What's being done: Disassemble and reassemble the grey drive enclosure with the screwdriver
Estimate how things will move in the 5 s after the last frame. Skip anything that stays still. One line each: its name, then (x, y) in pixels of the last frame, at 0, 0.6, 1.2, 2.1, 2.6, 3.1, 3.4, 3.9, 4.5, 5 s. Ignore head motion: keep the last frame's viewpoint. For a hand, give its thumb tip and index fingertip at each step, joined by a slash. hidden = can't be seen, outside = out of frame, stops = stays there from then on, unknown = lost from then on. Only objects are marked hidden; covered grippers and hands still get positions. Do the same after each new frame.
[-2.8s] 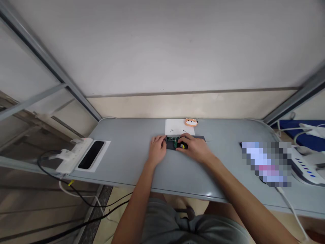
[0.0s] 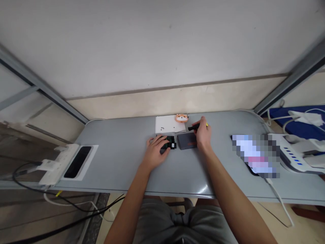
black and yellow screwdriver: (193, 128) (192, 128) (193, 127) (184, 133) (183, 134) (181, 131) (184, 131) (183, 131) (182, 133) (179, 134)
left hand: (168, 147)/(170, 143) (159, 141)/(162, 138) (158, 140)/(162, 139) (164, 143)/(165, 143) (163, 143)/(164, 144) (164, 143)/(164, 144) (168, 148)/(168, 136) (170, 150)/(171, 140) stops
right hand: (203, 115)/(193, 126) (202, 115)/(193, 126) (204, 114)/(193, 126) (190, 118)/(183, 131) (189, 118)/(183, 132) (183, 121)/(183, 125) (184, 122)/(185, 125) (185, 122)/(185, 126) (179, 125)/(182, 129) (175, 128)/(176, 131)

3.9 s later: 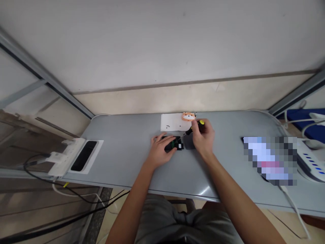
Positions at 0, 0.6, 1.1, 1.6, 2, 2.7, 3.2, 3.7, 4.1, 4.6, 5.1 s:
black and yellow screwdriver: (190, 130) (189, 132) (186, 132) (176, 130) (184, 130) (189, 128) (186, 128) (187, 128) stops
right hand: (192, 120)/(192, 124) (186, 124)/(189, 127) (182, 126)/(183, 129) (170, 127)/(168, 128) (177, 121)/(183, 124) (185, 117)/(191, 123) (188, 116)/(186, 121) (190, 116)/(187, 121) (194, 112)/(183, 121) (195, 112)/(188, 118) (195, 113)/(185, 120)

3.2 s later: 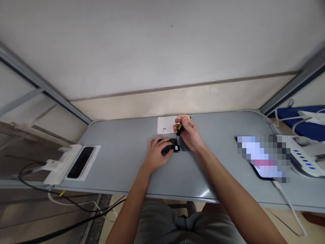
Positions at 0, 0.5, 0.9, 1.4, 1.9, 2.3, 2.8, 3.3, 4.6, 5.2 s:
right hand: (182, 119)/(181, 124) (183, 119)/(182, 124) (187, 115)/(178, 123) (188, 115)/(182, 121) (188, 116)/(179, 122) (180, 120)/(181, 125) (183, 118)/(182, 122) (182, 119)/(182, 123) (178, 122)/(182, 126) (180, 119)/(184, 125)

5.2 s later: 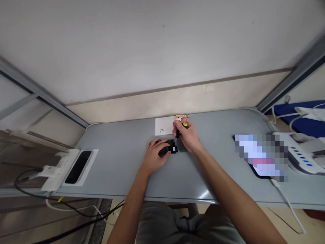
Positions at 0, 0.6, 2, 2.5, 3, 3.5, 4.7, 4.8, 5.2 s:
black and yellow screwdriver: (180, 131) (180, 133) (181, 126) (178, 129) (177, 130) (177, 130) (172, 133) stops
left hand: (168, 152)/(170, 147) (168, 152)/(171, 147) (160, 144)/(161, 140) (160, 143)/(161, 142) (160, 143)/(161, 142) (160, 143)/(161, 143) (157, 146)/(159, 142) stops
right hand: (176, 120)/(181, 126) (172, 123)/(178, 129) (189, 115)/(184, 121) (184, 117)/(179, 125) (183, 117)/(179, 125) (182, 118)/(178, 126) (173, 124)/(173, 129) stops

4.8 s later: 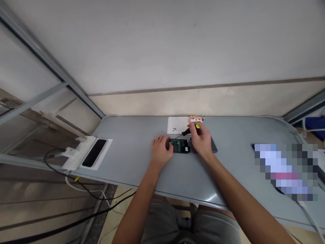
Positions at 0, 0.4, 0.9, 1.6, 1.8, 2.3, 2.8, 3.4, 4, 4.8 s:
black and yellow screwdriver: (187, 131) (187, 132) (182, 131) (175, 130) (179, 129) (178, 128) (177, 130) (177, 130) (177, 129) (179, 127)
right hand: (190, 123)/(188, 128) (189, 124)/(187, 128) (180, 122)/(180, 127) (171, 122)/(170, 125) (177, 119)/(179, 124) (179, 118)/(175, 123) (177, 119)/(174, 123) (178, 119)/(175, 123) (177, 118)/(175, 123) (183, 115)/(175, 120)

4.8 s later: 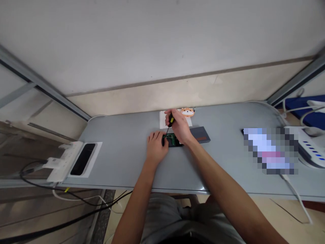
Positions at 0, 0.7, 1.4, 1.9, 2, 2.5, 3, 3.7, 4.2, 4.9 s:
right hand: (173, 108)/(166, 115) (171, 110)/(170, 117) (174, 110)/(173, 116) (172, 111)/(170, 118) (171, 112)/(171, 118) (176, 108)/(170, 114) (172, 109)/(174, 115) (177, 107)/(174, 114) (174, 109)/(172, 115) (176, 108)/(171, 114)

